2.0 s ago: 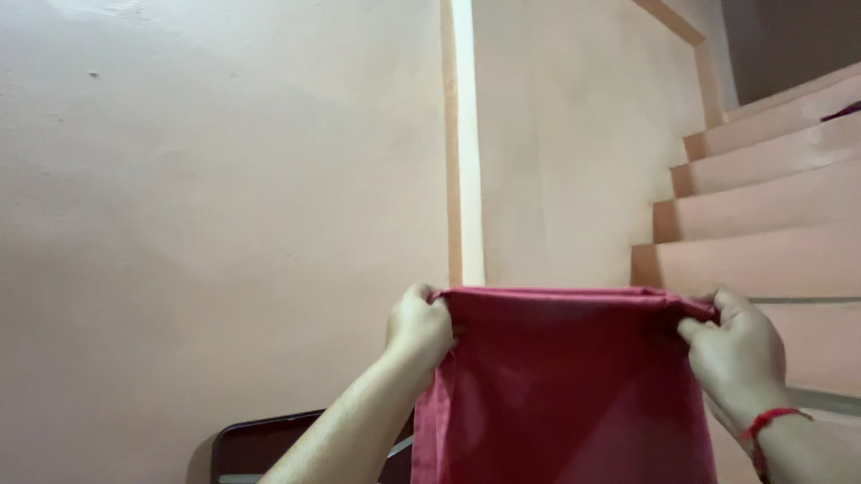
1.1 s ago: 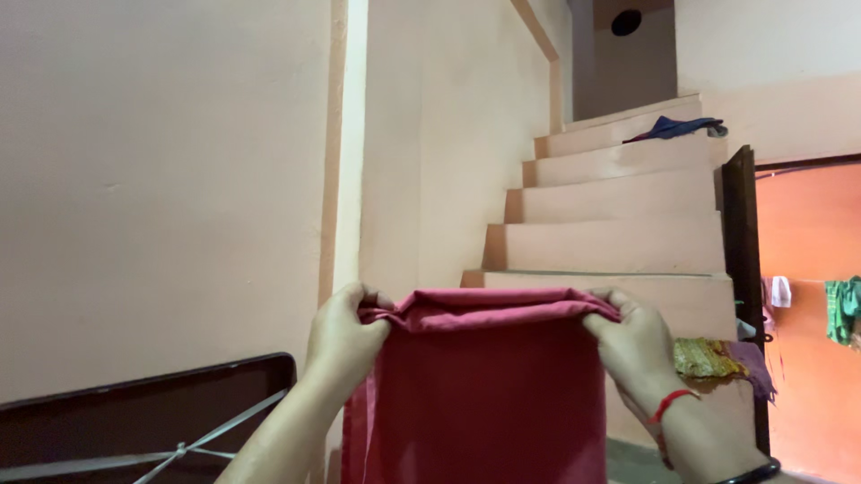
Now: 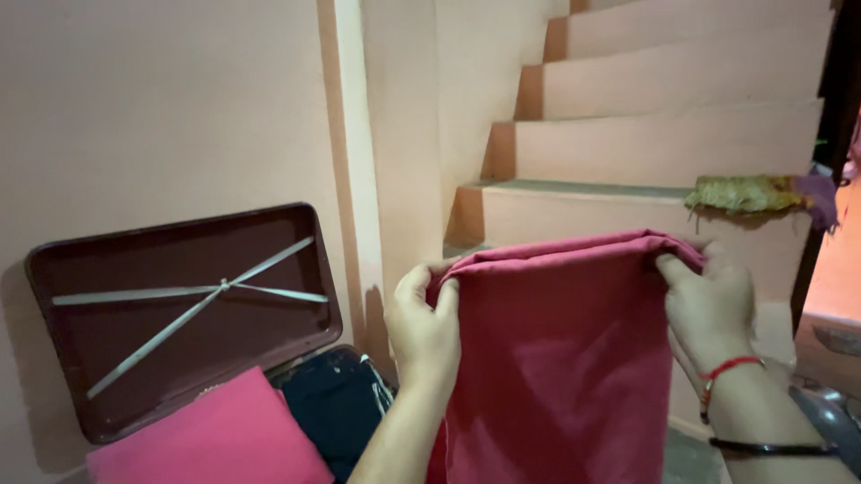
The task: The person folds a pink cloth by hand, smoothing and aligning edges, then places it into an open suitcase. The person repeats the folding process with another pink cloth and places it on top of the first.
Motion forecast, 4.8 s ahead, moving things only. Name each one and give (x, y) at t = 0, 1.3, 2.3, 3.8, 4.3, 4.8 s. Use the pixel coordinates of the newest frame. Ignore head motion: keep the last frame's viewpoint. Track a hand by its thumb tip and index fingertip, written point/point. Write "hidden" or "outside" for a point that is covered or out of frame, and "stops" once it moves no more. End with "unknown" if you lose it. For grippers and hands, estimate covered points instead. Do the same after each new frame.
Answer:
pink cloth: (558, 366) (567, 415) (605, 372) (604, 360) (618, 362) (613, 361)
left hand: (445, 275)/(447, 268) (478, 330)/(476, 322) (526, 282)/(523, 272) (515, 258)/(521, 239) stops
right hand: (663, 256)/(667, 242) (662, 332)/(662, 332) (724, 307)/(726, 295) (737, 268)/(744, 258) (748, 260)/(754, 252) (738, 265)/(747, 259)

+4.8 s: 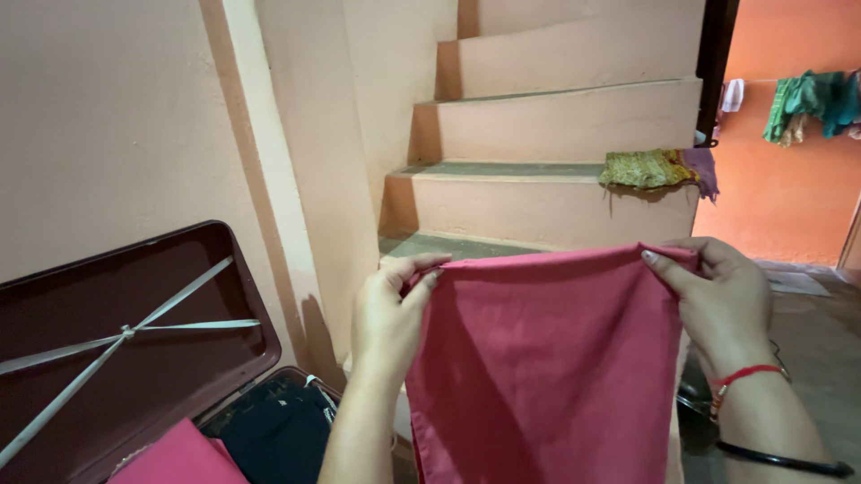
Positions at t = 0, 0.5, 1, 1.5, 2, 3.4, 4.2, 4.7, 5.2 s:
pink cloth: (545, 370) (542, 362) (534, 376) (523, 384) (497, 368) (530, 394) (432, 412) (360, 450) (248, 477)
left hand: (434, 274)/(442, 257) (432, 269)/(436, 255) (423, 266)/(429, 251) (373, 299)/(383, 284) (465, 264)/(486, 255) (426, 347)/(452, 332) (340, 397)/(348, 344) (185, 432)/(183, 402) outside
right hand: (651, 258)/(658, 250) (661, 265)/(665, 258) (664, 264)/(666, 255) (652, 267)/(633, 264) (508, 260)/(513, 239) (602, 266)/(593, 264) (484, 279)/(486, 270) (447, 290)/(452, 279) (362, 256)/(365, 249)

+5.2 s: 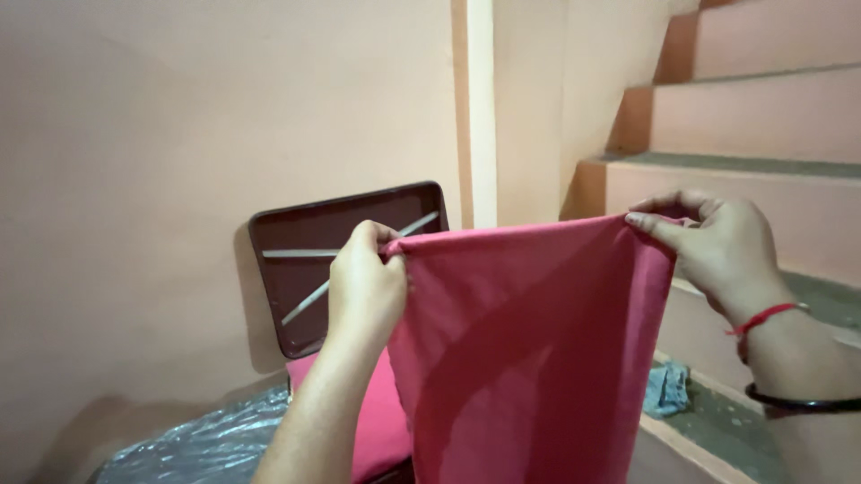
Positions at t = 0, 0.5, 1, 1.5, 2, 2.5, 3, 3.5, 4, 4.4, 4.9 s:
pink cloth: (527, 352) (469, 305) (428, 314) (441, 338) (374, 415) (399, 420) (428, 438) (392, 453) (397, 439) (388, 478) (358, 473)
left hand: (395, 246)/(397, 244) (319, 174)/(321, 170) (306, 174)/(301, 172) (307, 327)/(299, 324) (269, 298)/(269, 282) (229, 349)/(236, 337) (306, 441)/(332, 429) (283, 398)/(294, 375) (261, 430)/(284, 411) (251, 419)/(240, 377) (219, 409)/(237, 379)
right hand: (637, 216)/(636, 213) (597, 160)/(586, 149) (522, 260)/(511, 244) (514, 205)/(501, 212) (473, 331)/(461, 323) (456, 286)/(437, 289) (494, 302)/(480, 291) (482, 361)/(468, 357) (488, 314)/(472, 319) (463, 346)/(466, 328) (468, 376)/(451, 322)

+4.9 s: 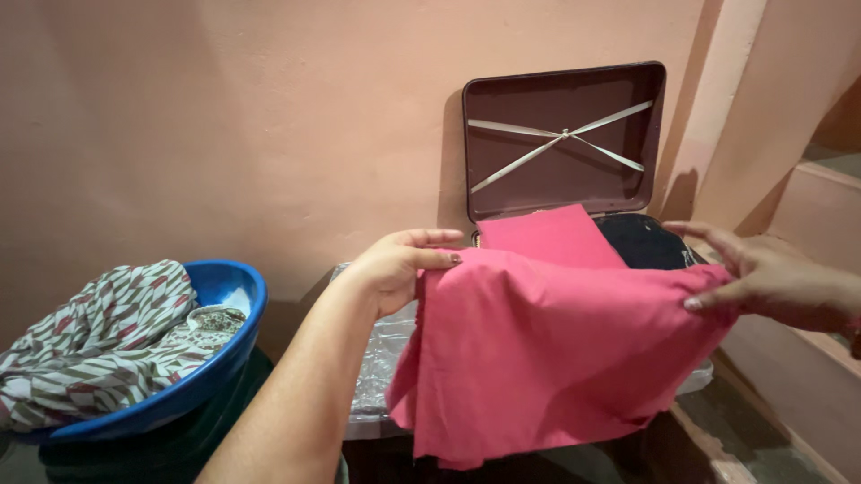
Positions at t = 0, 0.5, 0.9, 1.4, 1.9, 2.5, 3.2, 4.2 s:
pink cloth: (554, 350) (534, 338) (468, 289) (377, 273) (366, 289) (384, 316) (323, 297) (410, 343)
left hand: (449, 255)/(460, 235) (410, 287)/(416, 247) (322, 235)/(310, 223) (256, 227)/(253, 226) (286, 330)/(293, 317) (295, 305)/(298, 302) (270, 267)/(276, 247) (364, 409)/(349, 389)
right hand: (695, 296)/(682, 232) (651, 262)/(631, 235) (575, 209)/(576, 194) (460, 206)/(463, 203) (463, 278)/(461, 269) (457, 256)/(459, 255) (404, 213)/(391, 208) (469, 338)/(484, 308)

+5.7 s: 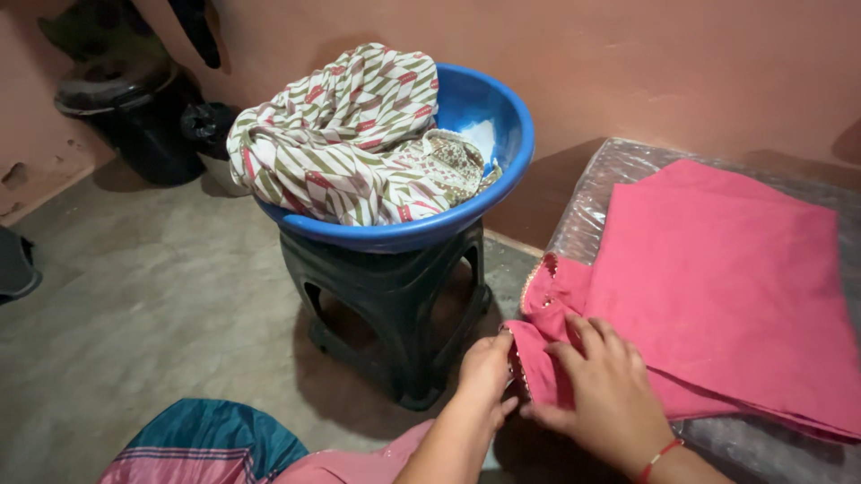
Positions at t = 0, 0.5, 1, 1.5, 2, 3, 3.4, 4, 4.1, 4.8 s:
pink cloth: (706, 302) (701, 292) (697, 294) (705, 300) (710, 293) (706, 295) (704, 296) (699, 286) (697, 291) (698, 297)
left hand: (508, 331)/(516, 342) (503, 317)/(524, 331) (528, 338)/(528, 324) (548, 358)/(548, 361) (525, 344)/(534, 343) (507, 341)/(507, 337) (557, 322)/(530, 339) (520, 325)/(511, 333) (512, 348)/(504, 358) (534, 342)/(541, 346)
right hand: (536, 412)/(555, 338) (562, 389)/(558, 343) (559, 335)/(554, 317) (559, 315)/(568, 313) (626, 298)/(616, 285) (647, 358)/(649, 325) (655, 332)/(662, 325) (644, 346)/(658, 327) (641, 350)/(655, 328) (602, 437)/(566, 359)

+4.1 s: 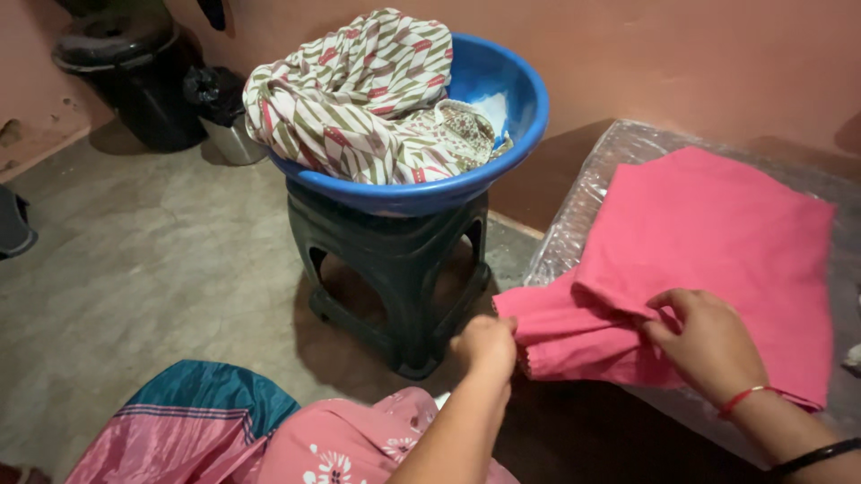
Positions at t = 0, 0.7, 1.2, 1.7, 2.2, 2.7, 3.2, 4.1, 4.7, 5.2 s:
pink cloth: (700, 269) (701, 273) (711, 271) (717, 269) (712, 267) (723, 276) (726, 262) (755, 306) (719, 319) (698, 341)
left hand: (514, 321)/(505, 330) (537, 313)/(543, 319) (584, 300)/(587, 299) (620, 339)/(639, 313) (623, 307)/(608, 283) (621, 295)/(565, 258) (668, 325)/(609, 230) (653, 237)/(639, 231) (636, 342)/(647, 311) (620, 323)/(627, 306)
right hand: (642, 324)/(656, 304) (599, 404)/(568, 330) (582, 378)/(609, 320) (684, 318)/(712, 305) (637, 335)/(654, 287) (644, 344)/(654, 294) (723, 351)/(689, 303) (772, 268)/(777, 229) (821, 390)/(807, 372) (754, 286)/(773, 261)

